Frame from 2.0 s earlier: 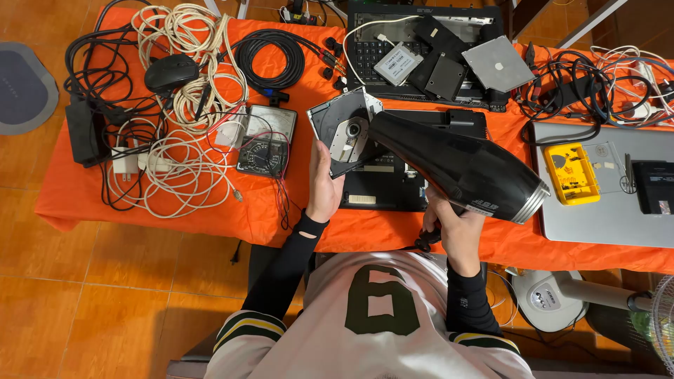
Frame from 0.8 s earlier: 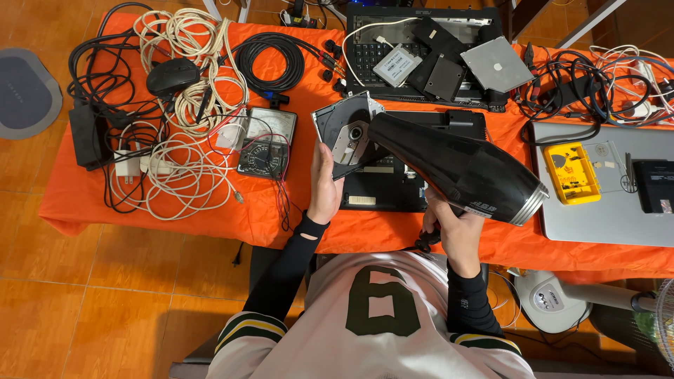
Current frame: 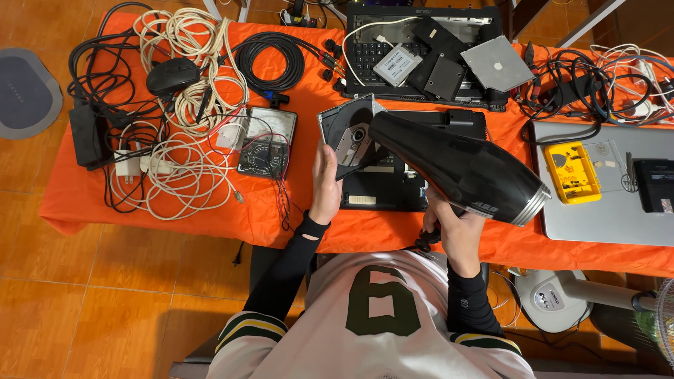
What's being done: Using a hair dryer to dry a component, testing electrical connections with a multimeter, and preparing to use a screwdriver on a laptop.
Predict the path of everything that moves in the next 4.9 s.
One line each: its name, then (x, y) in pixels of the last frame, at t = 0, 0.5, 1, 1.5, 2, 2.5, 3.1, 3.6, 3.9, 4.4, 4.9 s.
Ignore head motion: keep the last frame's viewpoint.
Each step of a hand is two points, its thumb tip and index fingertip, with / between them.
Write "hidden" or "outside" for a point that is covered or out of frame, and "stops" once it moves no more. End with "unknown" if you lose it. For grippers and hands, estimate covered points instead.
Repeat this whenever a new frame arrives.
black hair dryer: (464, 172) (465, 172) (463, 170) (452, 174) (446, 176) (444, 177) (446, 176) stops
right hand: (431, 193)/(430, 195) (431, 193)/(429, 195) (433, 194)/(429, 191) (424, 195)/(422, 199) stops

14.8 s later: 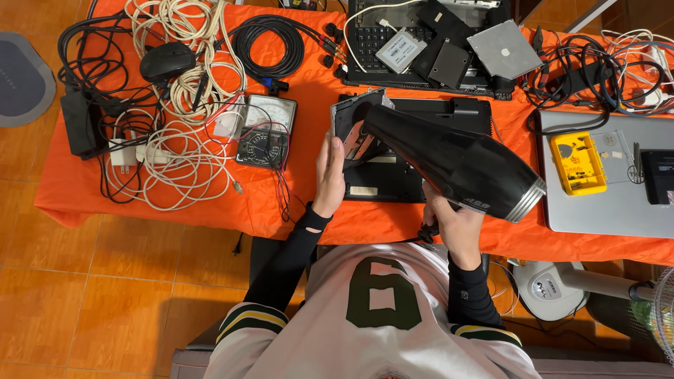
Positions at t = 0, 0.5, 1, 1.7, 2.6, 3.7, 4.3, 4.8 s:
laptop optical disc drive: (356, 126) (357, 127) (353, 125) (361, 127) (361, 129) (336, 120) stops
left hand: (336, 141)/(343, 120) (336, 142)/(341, 120) (338, 141)/(344, 120) (339, 143)/(348, 122) (339, 144)/(342, 125) (304, 132)/(314, 115) (307, 134)/(306, 120) (305, 136)/(318, 115)

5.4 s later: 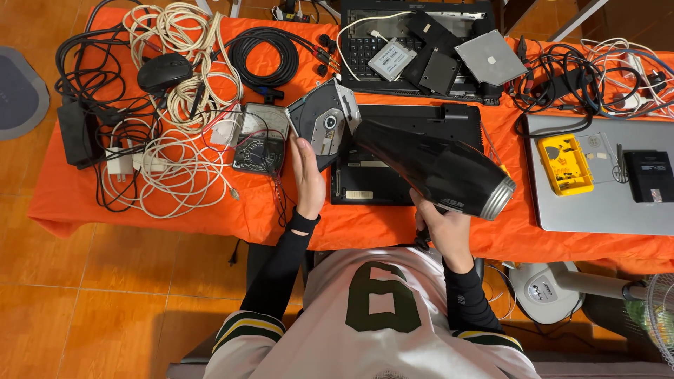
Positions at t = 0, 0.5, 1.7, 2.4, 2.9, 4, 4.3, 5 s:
laptop optical disc drive: (323, 122) (324, 121) (324, 119) (321, 117) (319, 116) (331, 120) (333, 121) (341, 121)
left hand: (299, 142)/(305, 119) (300, 141)/(303, 119) (299, 142)/(302, 117) (309, 144)/(293, 116) (307, 146)/(292, 116) (311, 148)/(311, 119) (313, 147)/(318, 119) (320, 148)/(321, 123)

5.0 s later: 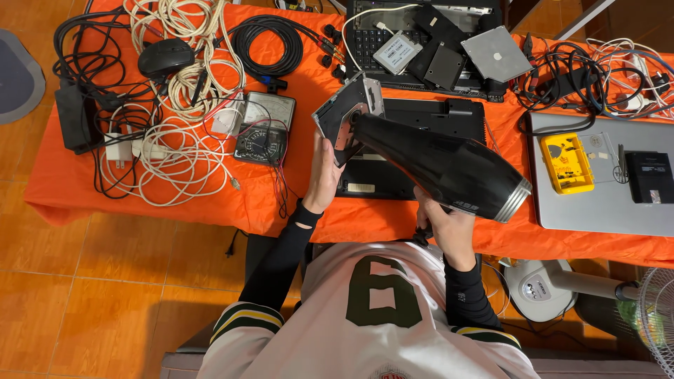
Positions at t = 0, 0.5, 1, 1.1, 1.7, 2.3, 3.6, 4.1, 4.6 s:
black hair dryer: (447, 168) (453, 164) (458, 160) (459, 160) (469, 160) (431, 181) (447, 169) (458, 166) (472, 155)
laptop optical disc drive: (345, 116) (348, 118) (340, 118) (341, 118) (359, 132) (353, 119) (334, 117) (348, 123) (356, 129)
left hand: (324, 143)/(324, 118) (327, 146)/(323, 123) (314, 147)/(316, 120) (315, 148)/(314, 122) (343, 152)/(343, 125) (328, 154)/(320, 126) (312, 149)/(313, 123) (325, 151)/(328, 124) (335, 153)/(338, 125)
right hand: (420, 193)/(419, 195) (425, 187)/(425, 193) (431, 182)/(433, 183) (432, 183)/(434, 184) (436, 184)/(435, 186) (410, 206)/(406, 200) (425, 193)/(427, 194) (430, 189)/(429, 188) (438, 182)/(438, 179)

